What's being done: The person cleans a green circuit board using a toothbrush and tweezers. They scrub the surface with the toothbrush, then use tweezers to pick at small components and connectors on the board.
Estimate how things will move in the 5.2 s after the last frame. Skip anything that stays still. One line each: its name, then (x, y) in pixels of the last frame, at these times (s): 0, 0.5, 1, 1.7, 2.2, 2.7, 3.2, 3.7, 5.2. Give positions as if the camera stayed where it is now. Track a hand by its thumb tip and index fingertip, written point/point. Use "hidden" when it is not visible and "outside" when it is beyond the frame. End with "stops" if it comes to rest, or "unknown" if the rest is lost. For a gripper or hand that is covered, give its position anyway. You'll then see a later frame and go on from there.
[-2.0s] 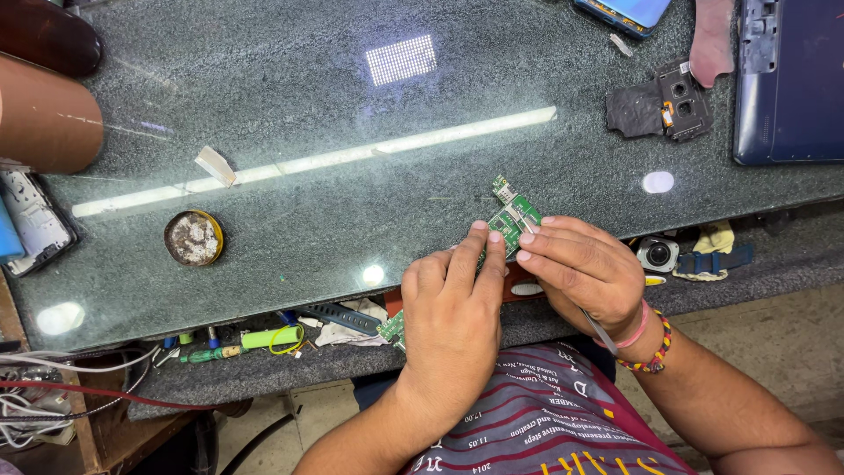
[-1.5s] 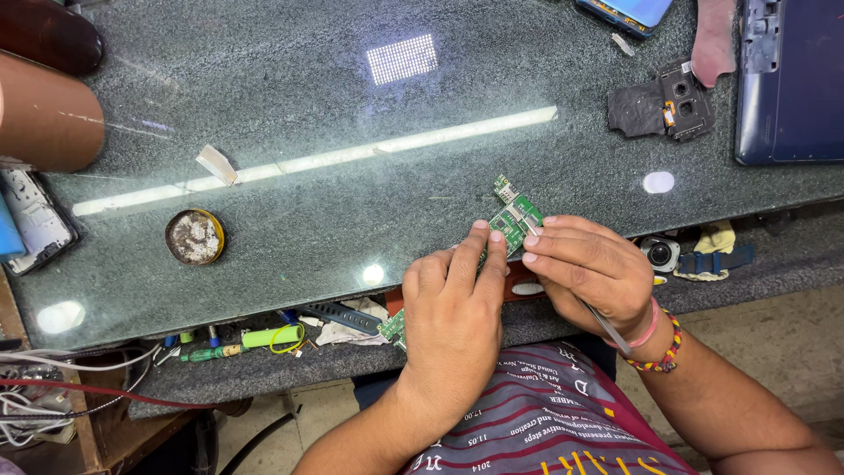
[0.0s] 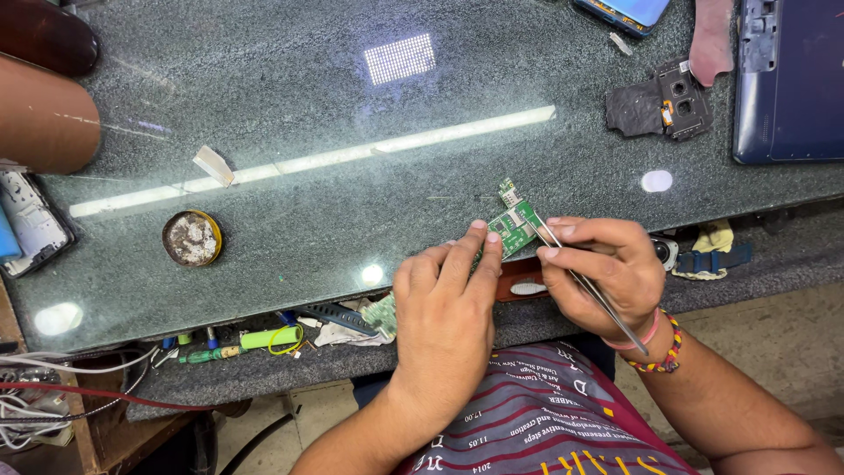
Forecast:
green circuit board: (493, 237) (434, 241) (441, 201) (446, 192) (493, 161) (537, 175) stops
metal tweezers: (588, 285) (588, 291) (582, 297) (595, 295) (572, 310) (561, 308) (558, 309) (552, 307) (554, 303)
left hand: (483, 291)/(493, 237) (476, 289)/(492, 234) (497, 258)/(492, 222) (518, 273)/(499, 223) (470, 260)/(483, 210) (483, 268)/(455, 227) (500, 278)/(461, 227) stops
right hand: (540, 250)/(551, 248) (537, 256)/(551, 255) (533, 266)/(553, 268) (542, 262)/(567, 264) (521, 288)/(542, 287) (514, 289)/(530, 284) stops

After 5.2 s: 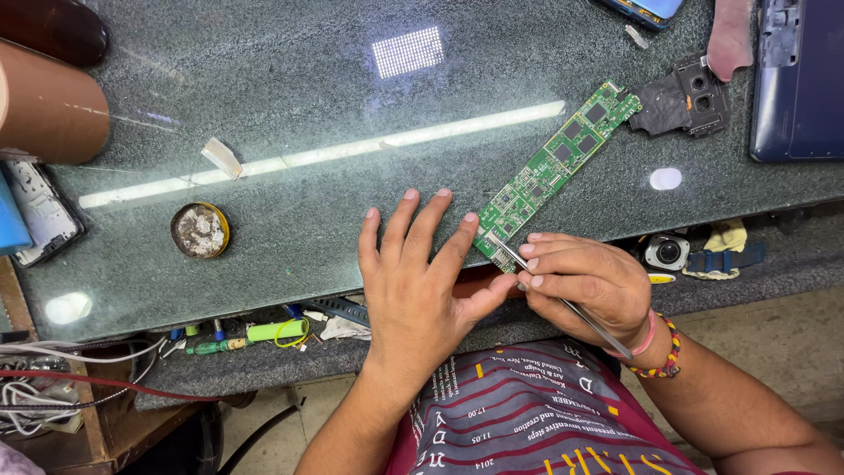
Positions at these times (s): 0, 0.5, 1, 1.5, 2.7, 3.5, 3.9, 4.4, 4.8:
green circuit board: (553, 169) (548, 173) (535, 181) (530, 178) (531, 181) (512, 177) (514, 177) (508, 184) (487, 187)
metal tweezers: (563, 300) (601, 275) (609, 268) (611, 265) (608, 264) (611, 264) (610, 264) (633, 261) (664, 256)
left hand: (508, 275)/(470, 221) (506, 281)/(471, 213) (490, 277)/(468, 220) (486, 264)/(465, 218) (462, 270)/(461, 233) (445, 245)/(392, 191) (442, 245)/(386, 192) (416, 246)/(414, 233) (391, 259)/(402, 222)
right hand: (520, 286)/(533, 277) (557, 247)/(580, 248) (566, 240)/(589, 241) (570, 237)/(593, 240) (567, 238)/(590, 241) (569, 236)/(592, 239) (569, 236)/(592, 239) (601, 229)/(626, 235) (634, 223)/(662, 230)

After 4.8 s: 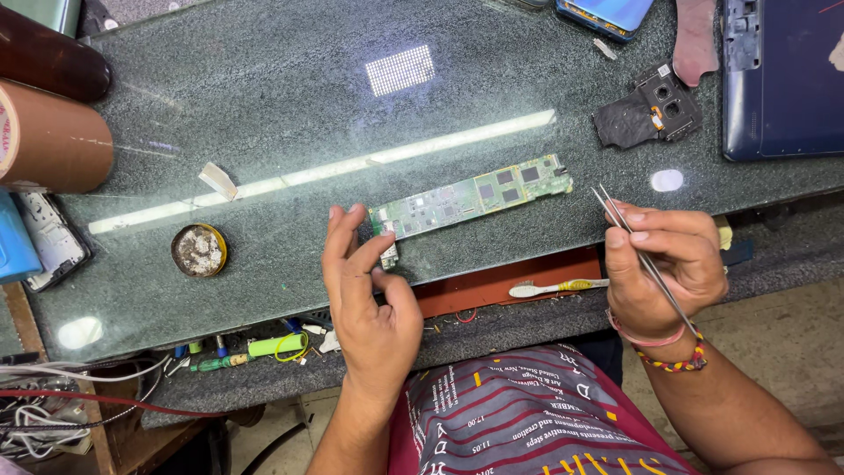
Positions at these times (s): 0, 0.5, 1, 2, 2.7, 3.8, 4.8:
green circuit board: (468, 199) (471, 199) (472, 204) (470, 204) (469, 206) (473, 205) (459, 168)
metal tweezers: (644, 259) (636, 260) (620, 266) (598, 269) (591, 269) (584, 266) (532, 307)
left hand: (379, 272)/(387, 236) (499, 284)/(501, 242) (550, 282)/(531, 211) (545, 280)/(525, 212) (544, 280)/(524, 215) (406, 278)/(368, 217) (454, 279)/(412, 240)
right hand: (614, 227)/(640, 233) (600, 224)/(625, 231) (585, 230)/(605, 234) (558, 241)/(580, 244) (550, 246)/(573, 247) (548, 239)/(567, 244) (490, 291)/(507, 288)

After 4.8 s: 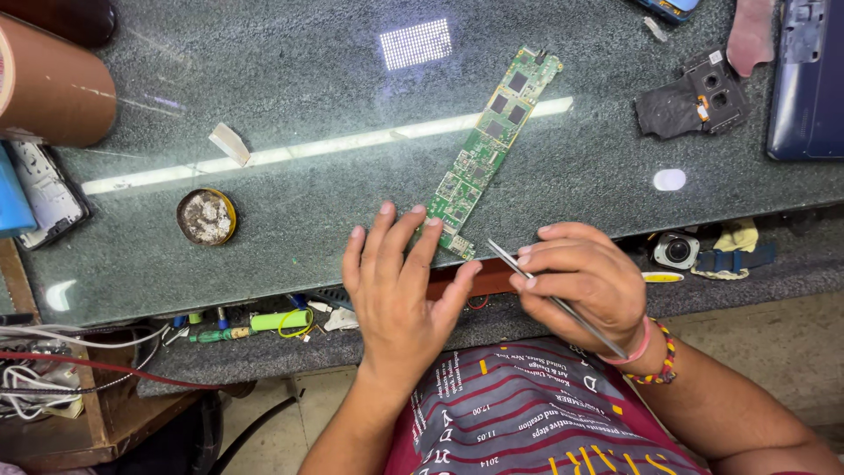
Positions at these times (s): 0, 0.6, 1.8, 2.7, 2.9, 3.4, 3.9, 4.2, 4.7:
metal tweezers: (557, 301) (537, 302) stops
right hand: (512, 281)/(533, 280) (493, 288)/(509, 284) (495, 301)/(509, 292) (489, 289)/(506, 287) (489, 284)/(508, 285) (487, 288)/(504, 285) stops

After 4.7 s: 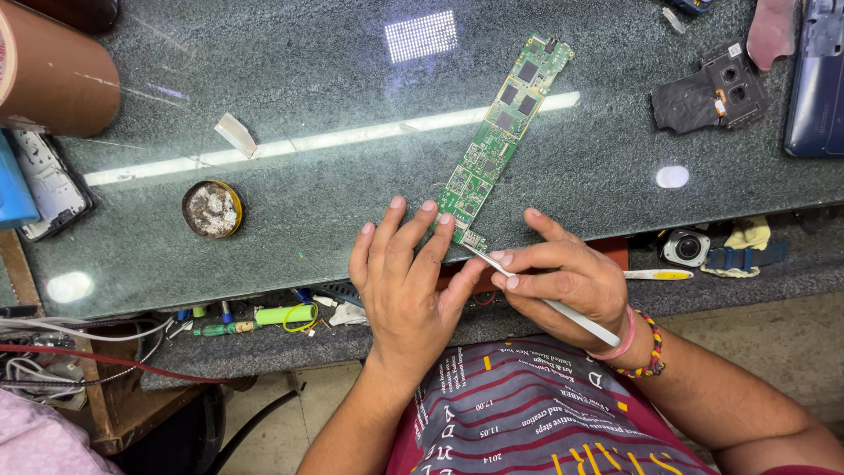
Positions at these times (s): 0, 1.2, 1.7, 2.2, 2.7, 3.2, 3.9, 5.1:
green circuit board: (498, 139) (499, 138) (498, 138) (498, 141) (500, 145) (500, 146) (471, 178) (479, 172)
left hand: (481, 261)/(448, 219) (482, 261)/(450, 219) (487, 261)/(448, 219) (488, 262)/(448, 220) (486, 263)/(448, 221) (479, 261)/(444, 225) (467, 261)/(430, 225) (468, 265)/(435, 228)
right hand: (498, 286)/(509, 283) (502, 281)/(518, 283) (508, 276)/(526, 277) (510, 271)/(526, 271) (508, 274)/(524, 273) (507, 275)/(524, 279) (496, 266)/(514, 270) (493, 270)/(509, 273)

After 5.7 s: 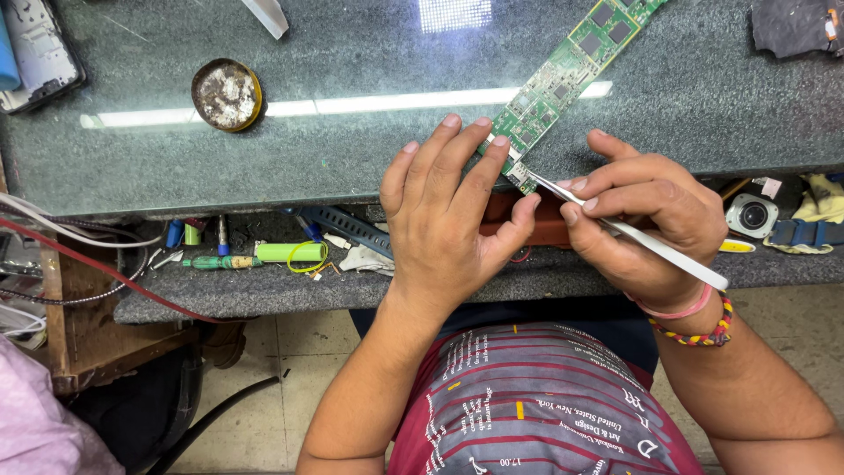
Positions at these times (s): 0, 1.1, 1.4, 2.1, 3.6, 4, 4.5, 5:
green circuit board: (570, 70) (576, 67) (575, 71) (572, 78) (576, 100) (580, 118) (574, 130) (561, 138)
metal tweezers: (626, 230) (696, 298) (626, 178) stops
white and yellow toothbrush: (735, 245) (735, 245) (619, 226) (638, 220) (607, 134) (600, 147) (635, 137) (599, 180)
left hand: (529, 195)/(501, 140) (522, 188)/(490, 132) (517, 185)/(478, 125) (526, 195)/(488, 143) (504, 187)/(483, 167) (500, 186)/(484, 152) (519, 184)/(493, 158) (515, 182)/(483, 162)
right hand: (567, 201)/(595, 201) (618, 281)/(629, 260) (636, 226)/(639, 198) (649, 237)/(647, 193) (654, 153)/(617, 96) (651, 173)/(623, 123) (673, 166)/(640, 109) (660, 203)/(628, 155)

